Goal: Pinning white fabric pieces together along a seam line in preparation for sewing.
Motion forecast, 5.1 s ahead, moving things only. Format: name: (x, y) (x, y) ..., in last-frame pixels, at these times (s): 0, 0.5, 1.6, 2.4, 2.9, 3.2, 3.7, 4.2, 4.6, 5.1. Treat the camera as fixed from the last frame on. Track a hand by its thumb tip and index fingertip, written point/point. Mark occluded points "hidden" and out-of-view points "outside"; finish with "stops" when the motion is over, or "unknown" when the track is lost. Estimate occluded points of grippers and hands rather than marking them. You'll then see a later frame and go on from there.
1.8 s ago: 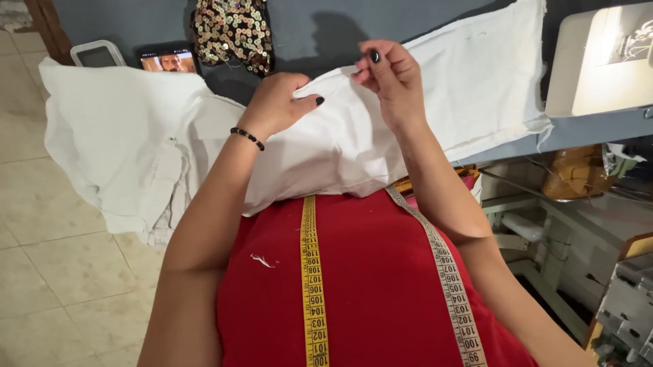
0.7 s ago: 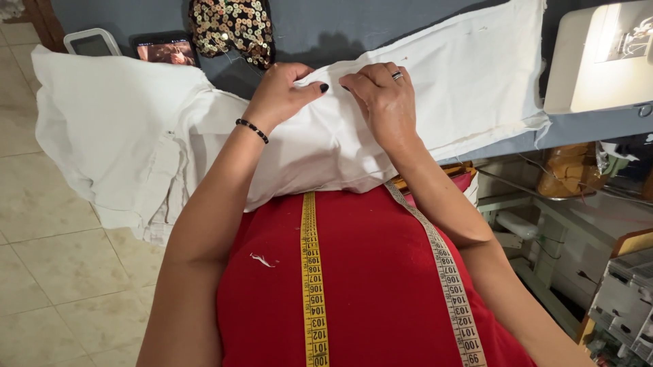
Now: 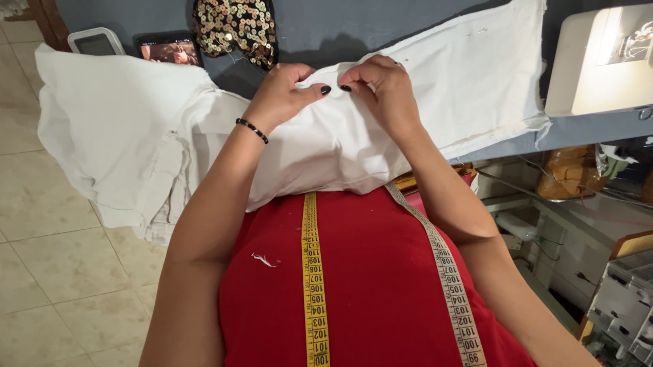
blue thread snips: hidden hidden hidden (361, 84) (339, 92) (373, 65) outside stops
sewing needle: hidden hidden hidden hidden hidden hidden hidden (348, 61) (319, 56) (298, 47)
short white thread: hidden hidden hidden hidden hidden hidden hidden (359, 39) (357, 28) (347, 30)
left hand: (325, 88)/(323, 89) (327, 93)/(325, 90) (329, 91)/(334, 98) (317, 92)/(322, 91) (317, 97)/(322, 96) (317, 104)/(322, 101) (360, 48)/(357, 44) (341, 62)/(340, 58) (302, 66)/(312, 61) (286, 50)/(297, 45)
right hand: (348, 80)/(342, 79) (339, 91)/(342, 76) (320, 117)/(319, 103) (368, 100)/(369, 80) (343, 98)/(338, 83) (357, 70)/(360, 43) (360, 61)/(357, 54) (356, 52)/(354, 61) (384, 11)/(380, 22) (369, 31)/(353, 15)

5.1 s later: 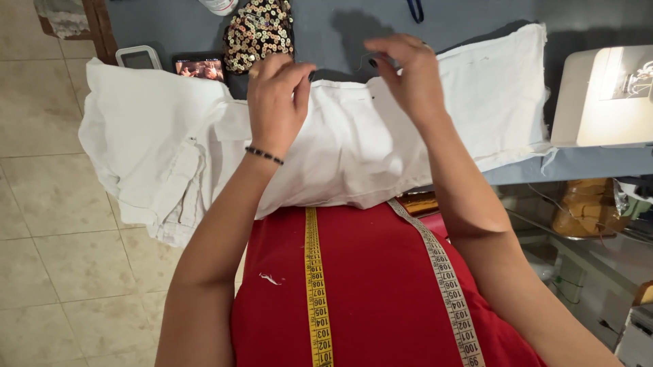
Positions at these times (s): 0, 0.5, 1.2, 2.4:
white trousers: (321, 148) (332, 149) (302, 151) (299, 149)
sewing needle: (315, 70) (339, 32) hidden (329, 6)
left hand: (303, 72)/(314, 68) (334, 53)/(339, 59) (318, 105)/(311, 97) (244, 102)/(253, 90)
right hand: (381, 59)/(367, 45) (374, 103)/(374, 100) (454, 67)/(450, 71) (405, 86)/(410, 82)

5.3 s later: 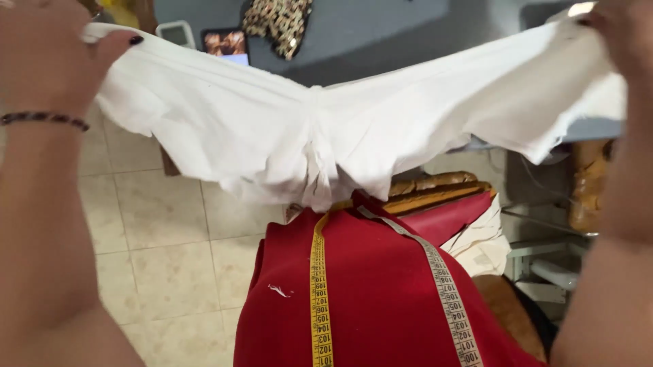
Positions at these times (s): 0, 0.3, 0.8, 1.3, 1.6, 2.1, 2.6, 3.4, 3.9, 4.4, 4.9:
white trousers: (318, 133) (310, 137) (312, 125) (304, 118) (309, 122) (313, 125) (312, 122) (309, 120) (305, 121) (303, 115) (308, 122)
left hand: (137, 37)/(86, 42) (141, 37)/(103, 37) (358, 121)/(356, 85) (368, 106)/(363, 68) (402, 48)/(394, 45) (412, 41)/(404, 39) (397, 49)/(392, 43) (379, 74)/(396, 56) (366, 81)/(378, 61) (360, 58)/(356, 60) (370, 50)/(361, 59)
right hand: (565, 15)/(573, 21) outside outside (436, 102)/(454, 73) (486, 108)/(492, 121) (499, 118)/(509, 116) (414, 20)/(420, 21) (409, 20)/(418, 23) (392, 44)/(395, 44) (389, 60)/(391, 51) (378, 69)/(394, 29)

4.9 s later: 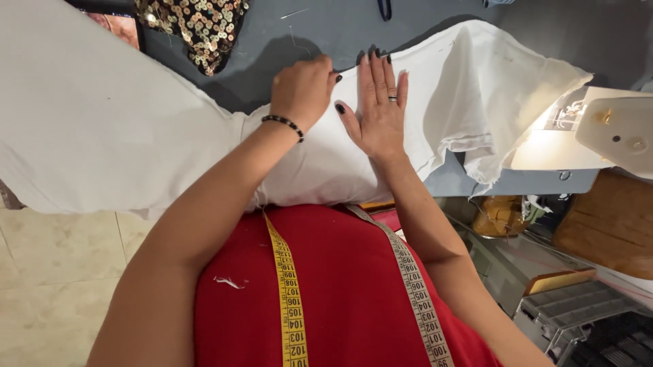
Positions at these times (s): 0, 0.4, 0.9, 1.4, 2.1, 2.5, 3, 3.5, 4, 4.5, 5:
green-headed straight pin: hidden hidden hidden hidden (428, 56) (425, 68) (390, 79) (388, 76) (382, 78) (383, 75) (377, 79)
left hand: (335, 74)/(322, 82) (340, 78)/(327, 86) (343, 84)/(337, 83) (342, 79)/(335, 81) (353, 94)/(335, 91) (360, 90)/(353, 81) (358, 87)/(337, 64) (357, 87)/(338, 66) (362, 88)/(349, 72) (362, 86)/(345, 79) (320, 96)/(327, 95)
right hand: (341, 102)/(366, 60) (334, 105)/(368, 57) (345, 102)/(383, 55) (205, 19)/(191, 13) (437, 59)/(431, 62) (436, 68)/(429, 76) (395, 79)/(399, 90) (393, 77)/(396, 88) (393, 77)/(388, 85) (392, 76)/(386, 80) (387, 78)/(383, 73)

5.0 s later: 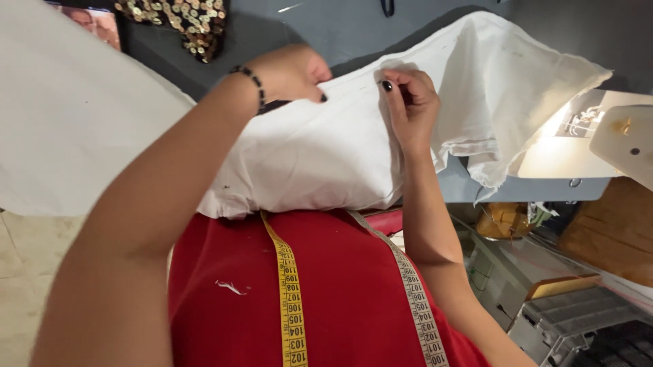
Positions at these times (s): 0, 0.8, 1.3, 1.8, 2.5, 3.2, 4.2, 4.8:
white trousers: (240, 153) (244, 167) (234, 167) (229, 158) (230, 162) (232, 165) (234, 160) (233, 160)
dark-headed straight pin: hidden hidden hidden hidden (321, 100) (320, 103) (371, 90) (353, 94)
left hand: (319, 98)/(326, 96) (270, 114)/(261, 117) (269, 113)/(260, 117) (277, 110)/(261, 112) (291, 110)/(283, 114) (299, 111)/(274, 105) (300, 109)/(300, 109) (300, 108)/(300, 109)
right hand: (390, 81)/(386, 76) (279, 4)/outside outside outside/(329, 13) (332, 102)/(331, 105) (332, 103)/(330, 103) (380, 92)/(378, 96) (366, 95)/(363, 98)

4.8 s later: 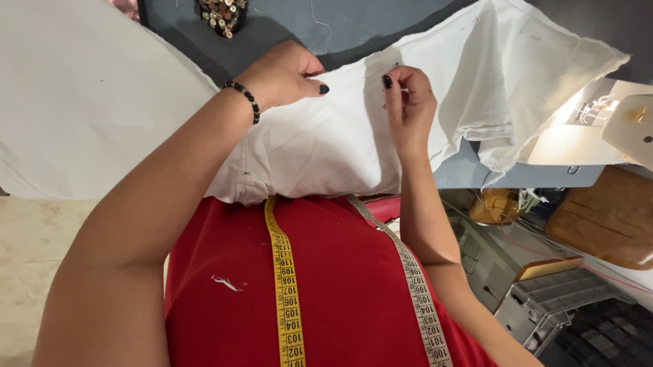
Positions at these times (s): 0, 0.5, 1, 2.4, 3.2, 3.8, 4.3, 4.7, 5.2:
dark-headed straight pin: (382, 79) (420, 69) (358, 87) (348, 88) hidden hidden (338, 94) stops
thin straight pin: hidden hidden hidden hidden hidden outside (280, 51) (303, 111) (299, 109)
left hand: (325, 92)/(324, 93) (339, 92)/(314, 71) (327, 97)/(311, 96) (313, 103)/(298, 99) (285, 109)/(268, 114) (285, 108)/(269, 113) (282, 109)/(267, 113) (269, 118)/(282, 107) (271, 117)/(283, 105)
right hand: (395, 80)/(391, 83) (435, 71)/(428, 78) (370, 87)/(370, 93) (355, 91)/(355, 83) outside outside outside/(339, 14) (317, 110)/(313, 111) (308, 113)/(307, 109)

